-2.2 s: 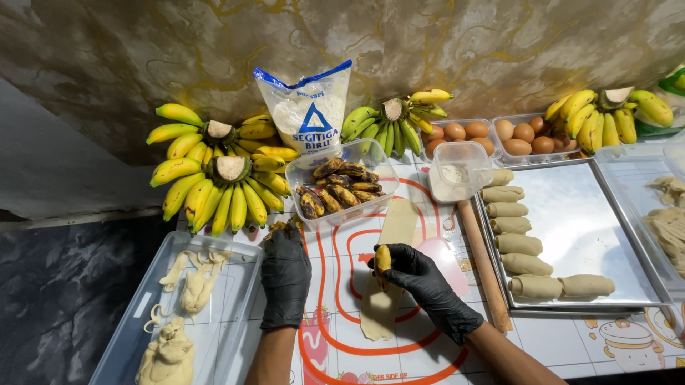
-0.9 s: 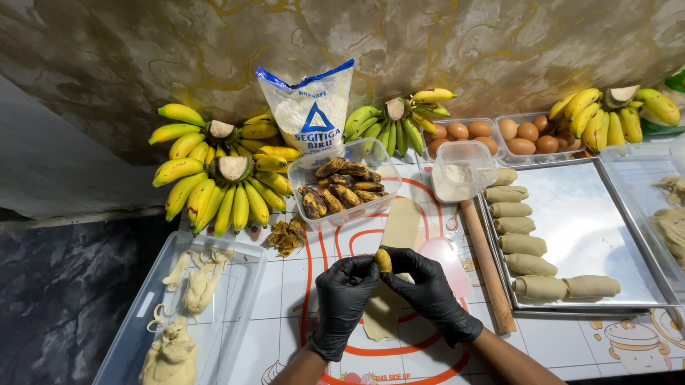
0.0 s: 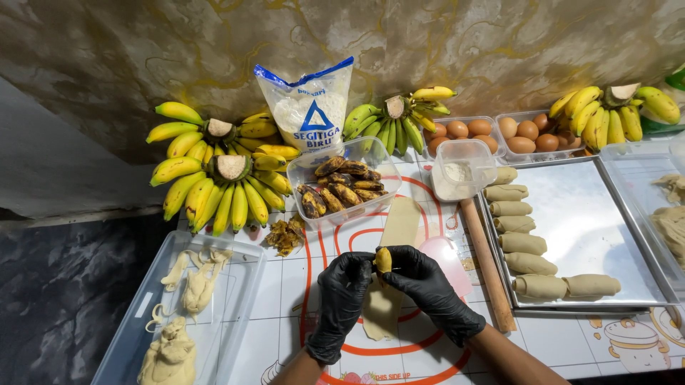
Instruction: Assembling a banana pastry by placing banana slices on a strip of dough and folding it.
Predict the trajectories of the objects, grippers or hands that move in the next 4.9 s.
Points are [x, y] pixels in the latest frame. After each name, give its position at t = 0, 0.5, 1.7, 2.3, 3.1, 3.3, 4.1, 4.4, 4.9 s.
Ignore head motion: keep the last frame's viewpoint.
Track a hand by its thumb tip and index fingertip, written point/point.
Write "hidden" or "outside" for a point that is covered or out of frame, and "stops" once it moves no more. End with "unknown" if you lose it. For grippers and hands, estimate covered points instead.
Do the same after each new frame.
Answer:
left hand: [369, 260]/[373, 260] [372, 263]/[371, 260] [383, 267]/[378, 251] [376, 266]/[377, 265] [378, 267]/[374, 253] [379, 268]/[376, 257] [380, 276]/[376, 276] [381, 278]/[376, 276] [386, 283]/[382, 270]
right hand: [384, 275]/[379, 252] [383, 275]/[381, 251] [390, 271]/[386, 249] [388, 276]/[382, 251] [390, 272]/[383, 250] [392, 269]/[386, 248] [388, 275]/[380, 257] [391, 274]/[379, 257] [400, 263]/[390, 244]

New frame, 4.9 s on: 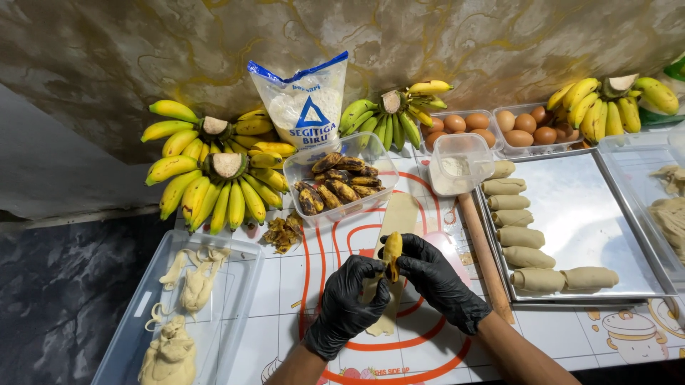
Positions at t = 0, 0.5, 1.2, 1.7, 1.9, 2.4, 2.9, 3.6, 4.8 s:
small ripe banana: [393, 250] [391, 251] [394, 247] [406, 240] [413, 234] [413, 233] [407, 240] [403, 242] [390, 246]
left hand: [383, 280]/[379, 266] [381, 269]/[382, 245] [381, 272]/[381, 259] [390, 283]/[394, 275] [387, 282]/[387, 275] [290, 226]/[288, 235] [281, 235]/[282, 227] [272, 224]/[272, 222] [384, 263]/[379, 254]
right hand: [398, 259]/[388, 240] [392, 261]/[386, 243] [397, 254]/[388, 238] [411, 242]/[398, 226] [421, 235]/[409, 219] [423, 234]/[413, 218] [411, 240]/[406, 222] [406, 244]/[401, 226] [389, 259]/[388, 227]

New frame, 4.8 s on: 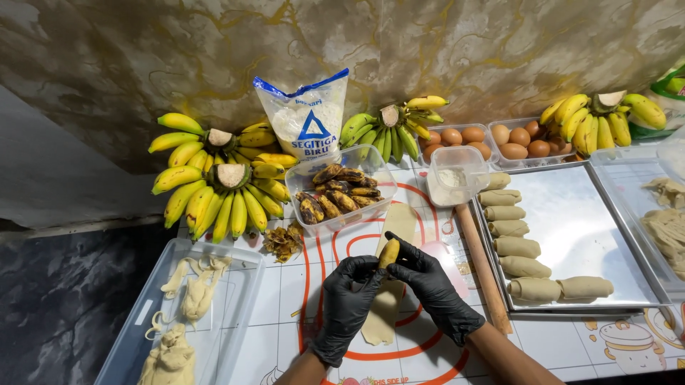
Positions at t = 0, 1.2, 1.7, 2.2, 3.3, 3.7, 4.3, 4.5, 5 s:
small ripe banana: [389, 255] [379, 264] [375, 264] stops
left hand: [383, 271]/[378, 262] [383, 272]/[377, 258] [379, 270]/[372, 256] [379, 272]/[373, 256] [379, 271]/[366, 260] [371, 268]/[359, 254] [368, 266]/[366, 249] [369, 268]/[364, 250] [375, 270]/[369, 252]
right hand: [388, 267]/[387, 236] [393, 270]/[392, 265] [391, 271]/[388, 260] [391, 271]/[387, 262] [392, 273]/[385, 255] [382, 281]/[381, 252] [391, 273]/[385, 253] [383, 281]/[381, 260] [388, 273]/[385, 260]

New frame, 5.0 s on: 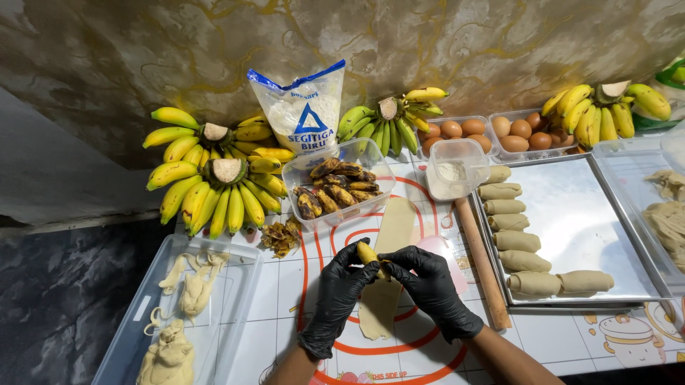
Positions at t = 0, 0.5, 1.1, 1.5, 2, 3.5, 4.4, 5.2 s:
right hand: [387, 267]/[384, 255] [390, 261]/[384, 258] [388, 266]/[385, 254] [393, 264]/[389, 258] [390, 265]/[389, 258] [391, 267]/[383, 254] [391, 273]/[388, 269] [385, 272]/[385, 253]

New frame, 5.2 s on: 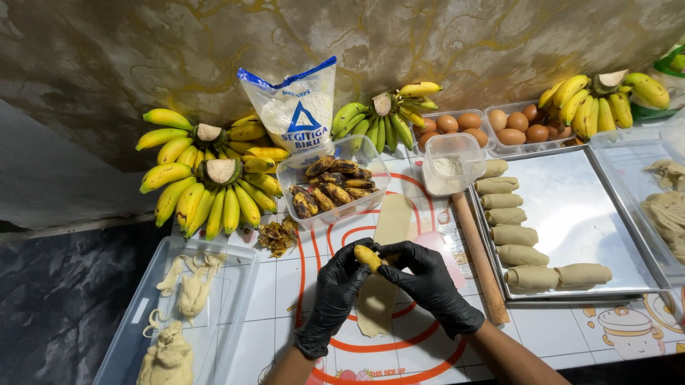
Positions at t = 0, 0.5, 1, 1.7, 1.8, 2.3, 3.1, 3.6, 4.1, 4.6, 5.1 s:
small ripe banana: [368, 258] [365, 261] [359, 260] [368, 266] [370, 266] [379, 270] [386, 267] [395, 264] [397, 260] [397, 257] [387, 254]
left hand: [369, 265]/[369, 241] [372, 265]/[366, 243] [358, 263]/[350, 230] [364, 263]/[362, 247] [366, 263]/[365, 261] [378, 271]/[369, 251] [377, 271]/[375, 262] [367, 266]/[366, 260] [279, 235]/[276, 236] [263, 230]/[252, 212] [370, 267]/[362, 251]
right hand: [380, 269]/[380, 251] [384, 266]/[382, 259] [388, 260]/[380, 252] [390, 255]/[386, 246] [390, 256]/[387, 246] [387, 257]/[378, 252] [389, 252]/[380, 252] [395, 245]/[369, 244] [397, 244]/[382, 241] [391, 259]/[382, 227] [392, 254]/[382, 240]

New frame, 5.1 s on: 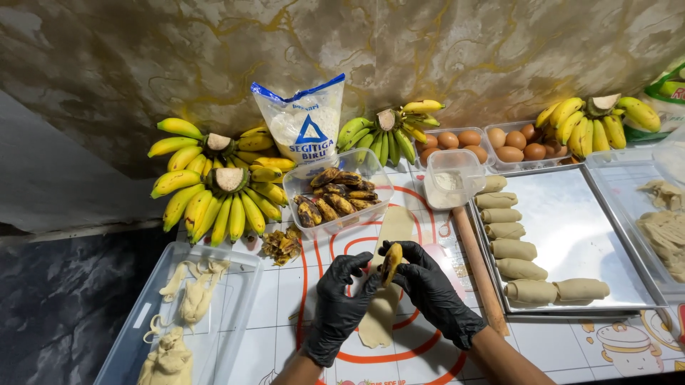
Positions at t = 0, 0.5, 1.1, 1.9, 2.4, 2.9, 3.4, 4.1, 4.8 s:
left hand: [375, 273]/[368, 257] [379, 276]/[372, 256] [373, 274]/[373, 264] [374, 274]/[373, 266] [376, 277]/[378, 277] [373, 280]/[377, 275] [388, 285]/[384, 269] [376, 275]/[375, 269] [287, 237]/[288, 231]
right hand: [397, 262]/[387, 248] [390, 264]/[385, 245] [402, 255]/[394, 244] [399, 256]/[395, 253] [399, 257]/[394, 253] [397, 263]/[388, 254] [397, 260]/[388, 247] [390, 277]/[377, 252] [393, 282]/[374, 260]

